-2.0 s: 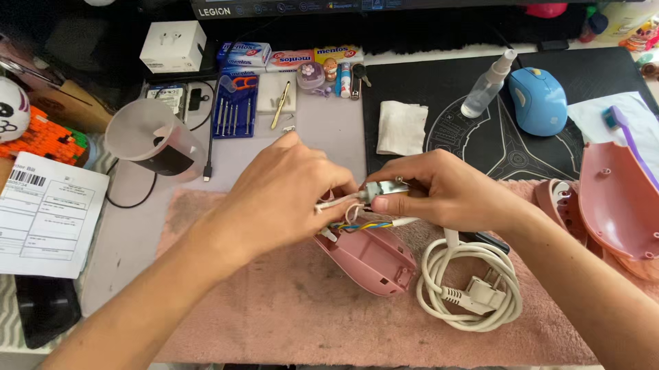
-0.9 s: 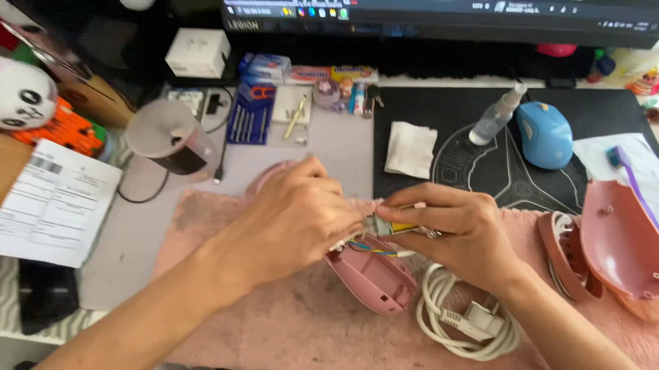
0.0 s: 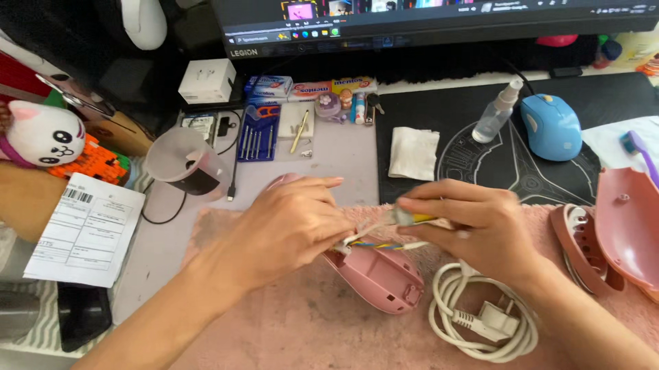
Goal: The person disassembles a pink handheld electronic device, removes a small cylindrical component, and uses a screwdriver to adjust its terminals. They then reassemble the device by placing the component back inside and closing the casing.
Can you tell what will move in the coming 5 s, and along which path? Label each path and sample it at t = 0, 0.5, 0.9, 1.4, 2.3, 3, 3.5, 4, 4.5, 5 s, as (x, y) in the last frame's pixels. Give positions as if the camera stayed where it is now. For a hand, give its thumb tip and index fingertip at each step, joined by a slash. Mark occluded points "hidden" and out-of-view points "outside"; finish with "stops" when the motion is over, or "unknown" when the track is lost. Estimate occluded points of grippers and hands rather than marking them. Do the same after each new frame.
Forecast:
small cylindrical component with yellow band: (410, 216) (400, 207) (379, 212) (368, 205) (367, 209) (367, 207) (370, 209) (368, 209) (370, 211) (363, 217)
thin silver precision screwdriver: (453, 231) (429, 209) (423, 193) (416, 177) (380, 178) (386, 184) (393, 172) (376, 197) (400, 230) (413, 181)
left hand: (350, 228)/(321, 247) (348, 223)/(378, 202) (336, 205)/(363, 192) (339, 210)/(377, 187) (349, 215)/(355, 206) (344, 213)/(358, 206) (342, 208)/(362, 206) (332, 209)/(345, 207) (343, 212)/(352, 212) (373, 278)/(366, 230)
right hand: (405, 228)/(405, 206) (397, 224)/(380, 204) (389, 214)/(368, 208) (423, 186)/(407, 174) (376, 194)/(389, 182) (375, 190)/(371, 178) (388, 189)/(372, 186) (381, 191)/(369, 188) (382, 228)/(377, 210) (413, 187)/(412, 179)

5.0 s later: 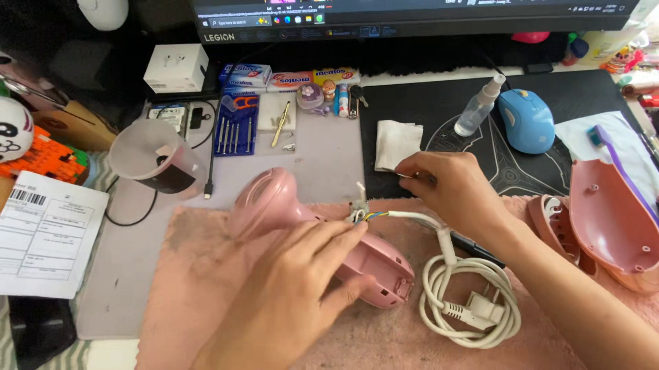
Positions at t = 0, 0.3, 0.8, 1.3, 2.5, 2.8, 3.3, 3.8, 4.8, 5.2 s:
thin silver precision screwdriver: (405, 175) (417, 186) stops
black-handled screwdriver: (468, 247) (468, 247) (467, 204) (399, 172) (371, 156) (368, 165) (377, 170) (387, 169) (384, 179) (381, 179)
left hand: (374, 276)/(363, 226) (368, 290)/(363, 224) (356, 289)/(347, 258) (319, 178)/(339, 166) (348, 220)/(359, 206) (336, 214)/(359, 199) (348, 221)/(370, 205) (349, 226)/(371, 217) (352, 226)/(366, 223) (348, 226)/(355, 208)
right hand: (403, 181)/(402, 172) (433, 211)/(434, 208) (478, 224)/(474, 222) (394, 172)/(406, 154) (350, 180)/(379, 162) (378, 172)/(374, 175) (361, 178)/(390, 172) (372, 178)/(391, 174) (403, 195)/(388, 206) (393, 185)/(384, 191)

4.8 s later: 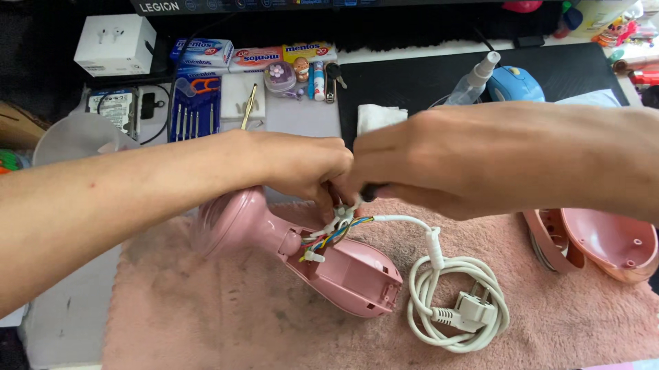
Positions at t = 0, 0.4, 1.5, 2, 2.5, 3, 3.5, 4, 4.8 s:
pink handheld device body: (324, 261) (324, 261) (324, 261) (324, 261) (318, 268) (297, 283) (297, 283) (297, 283) (327, 285)
small cylindrical component with yellow band: (344, 215) (344, 213) (360, 203) (348, 198) stops
coiled white power cord with plug: (458, 304) (458, 304) (458, 304) (458, 304) (457, 326) outside (176, 356) (174, 306) (175, 321)
black-handled screwdriver: (370, 190) (367, 189) (400, 172) (518, 254) (447, 276) outside outside (377, 214) (425, 255)
left hand: (333, 225)/(349, 221) (329, 224)/(337, 203) (333, 200)/(368, 201) (318, 303)/(317, 319) (349, 298)/(305, 239) outside/(264, 315) outside/(173, 328) (157, 303)/(158, 273) (360, 290)/(344, 253)
right hand: (392, 197)/(374, 211) (379, 185)/(368, 193) (468, 168)/(427, 179) (510, 260)/(520, 260) (451, 296)/(459, 284) outside outside (362, 248)/(344, 192) (408, 292)/(407, 250)

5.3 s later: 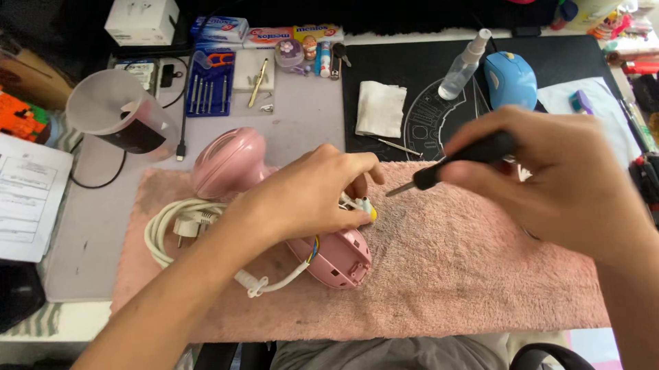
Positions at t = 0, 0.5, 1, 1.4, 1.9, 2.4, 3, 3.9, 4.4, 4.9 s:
black-handled screwdriver: (443, 171) (397, 167) (382, 164) (376, 162) (381, 164) (378, 179) (374, 194) (394, 178) (384, 182) (366, 174)
left hand: (369, 221)/(375, 191) (372, 227)/(383, 171) (369, 225)/(349, 192) (372, 219)/(363, 198) (371, 217)/(348, 202) (369, 225)/(353, 214) (364, 223)/(355, 210) (370, 225)/(343, 203) (370, 228)/(367, 207) (367, 225)/(345, 206)
right hand: (445, 171)/(455, 151) (381, 179)/(390, 162) (358, 187)/(375, 162) (351, 180)/(384, 165) (366, 182)/(377, 163) (365, 205)/(377, 159) (382, 201)/(402, 174) (386, 213)/(391, 191) (399, 169)/(383, 189) (347, 184)/(375, 177)

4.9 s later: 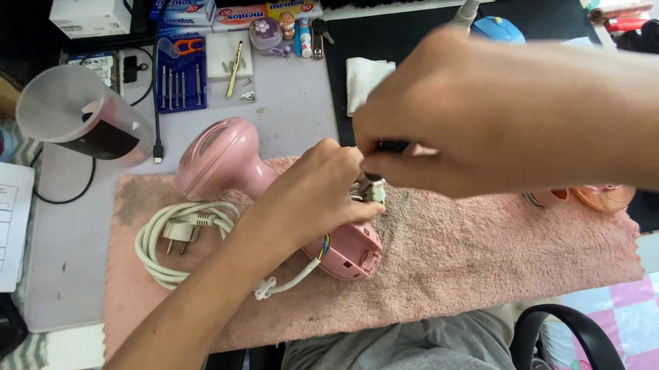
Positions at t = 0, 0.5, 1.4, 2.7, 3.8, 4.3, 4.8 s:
black-handled screwdriver: (383, 154) hidden hidden (377, 183) hidden hidden hidden
left hand: (378, 210)/(353, 192) (375, 208)/(348, 197) (376, 208)/(353, 198) (377, 203)/(368, 190) (384, 195)/(371, 190) (378, 209)/(348, 199) (366, 199)/(359, 200)
right hand: (365, 167)/(393, 157) (362, 175)/(402, 174) (352, 180)/(394, 177) (413, 164)/(415, 182) (390, 171)/(390, 193) (430, 153)/(434, 181) (529, 121)/(496, 145)

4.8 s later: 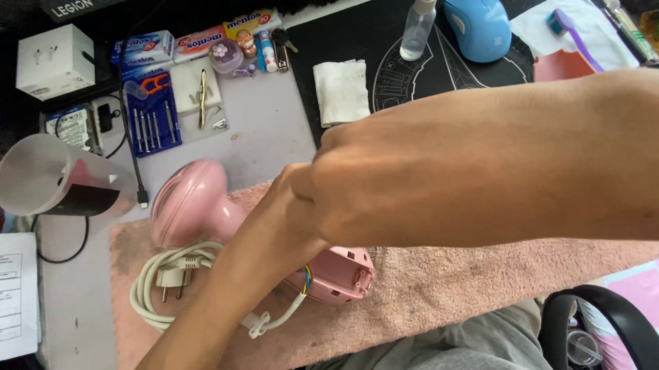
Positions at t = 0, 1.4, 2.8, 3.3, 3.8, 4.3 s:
black-handled screwdriver: hidden (328, 161) (364, 183) (374, 184) (383, 185) (382, 202)
left hand: (337, 214)/(332, 216) (358, 223)/(335, 201) (353, 226)/(350, 205) (358, 226)/(356, 205) (358, 226)/(357, 195) (355, 224)/(358, 200)
right hand: (495, 107)/(465, 138) (372, 176)/(357, 192) (373, 186)/(370, 186) (352, 205)/(392, 174) (394, 203)/(394, 191) (385, 222)/(408, 206)

